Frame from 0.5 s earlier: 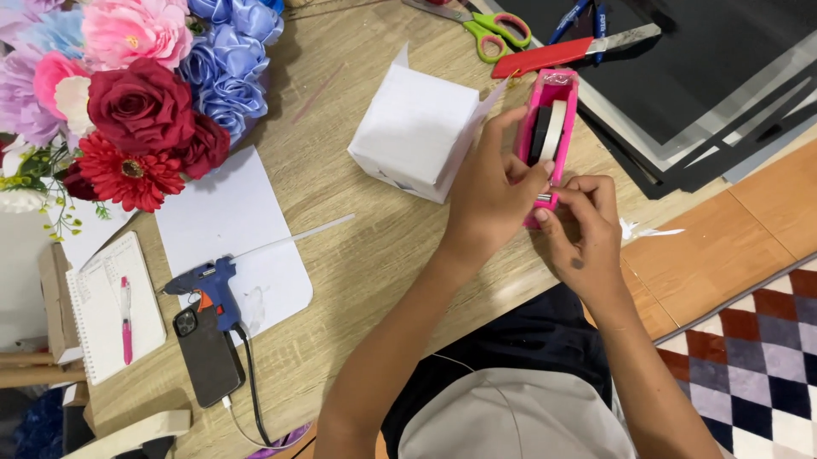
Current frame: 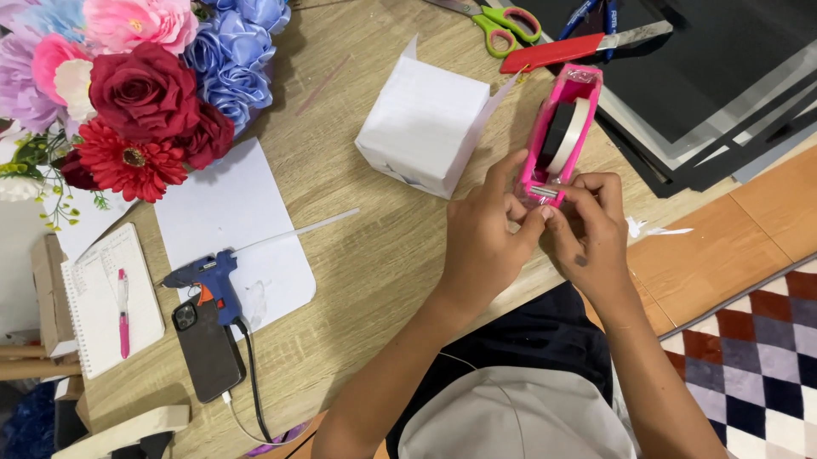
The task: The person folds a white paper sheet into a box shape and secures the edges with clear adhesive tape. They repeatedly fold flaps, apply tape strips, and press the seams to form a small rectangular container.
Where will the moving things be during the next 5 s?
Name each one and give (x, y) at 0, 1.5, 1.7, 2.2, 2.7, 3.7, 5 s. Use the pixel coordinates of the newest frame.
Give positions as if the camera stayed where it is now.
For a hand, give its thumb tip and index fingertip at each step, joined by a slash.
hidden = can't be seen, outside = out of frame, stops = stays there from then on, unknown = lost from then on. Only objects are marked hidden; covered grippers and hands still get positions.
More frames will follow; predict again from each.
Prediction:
strip of clear tape: hidden (400, 196) (407, 197) (403, 192) (394, 176) hidden hidden
left hand: (541, 214)/(528, 152) (385, 229)/(378, 173) (377, 192)/(392, 171) (386, 194)/(391, 177) (368, 190)/(375, 174) (425, 163)/(421, 123) (408, 162)/(419, 127)
right hand: (547, 205)/(547, 186) (411, 209)/(412, 207) (417, 210)/(416, 207) (417, 202)/(423, 204) (423, 184)/(429, 193) (454, 167)/(456, 169) (424, 171)/(473, 147)

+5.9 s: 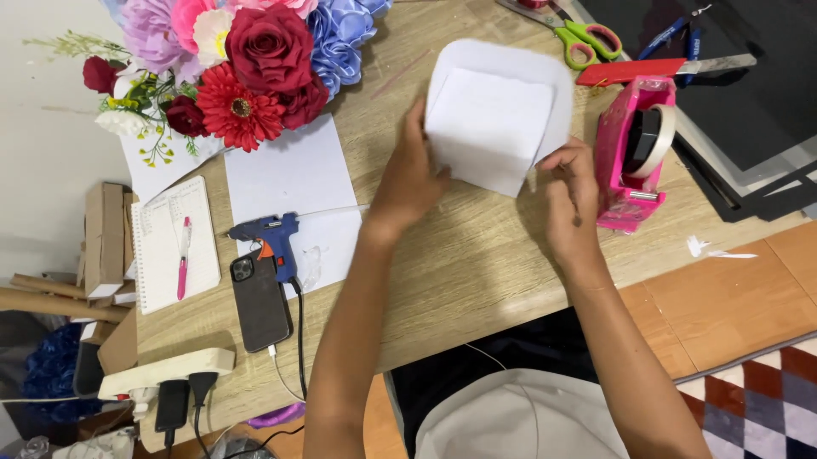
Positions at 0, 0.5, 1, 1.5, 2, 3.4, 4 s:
white paper box: (494, 117) (501, 118) (497, 181) (509, 243) (485, 258) (490, 209) (494, 210)
left hand: (450, 169)/(425, 89) (475, 180)/(448, 114) (483, 170)/(496, 141) (520, 202)/(553, 185) (474, 163)/(493, 129) (430, 241)/(451, 209) (429, 237)/(452, 188)
right hand: (553, 180)/(549, 171) (486, 188)/(556, 109) (489, 281)/(531, 222) (528, 291)/(563, 217) (516, 293)/(527, 255) (435, 288)/(443, 251) (447, 276)/(441, 259)

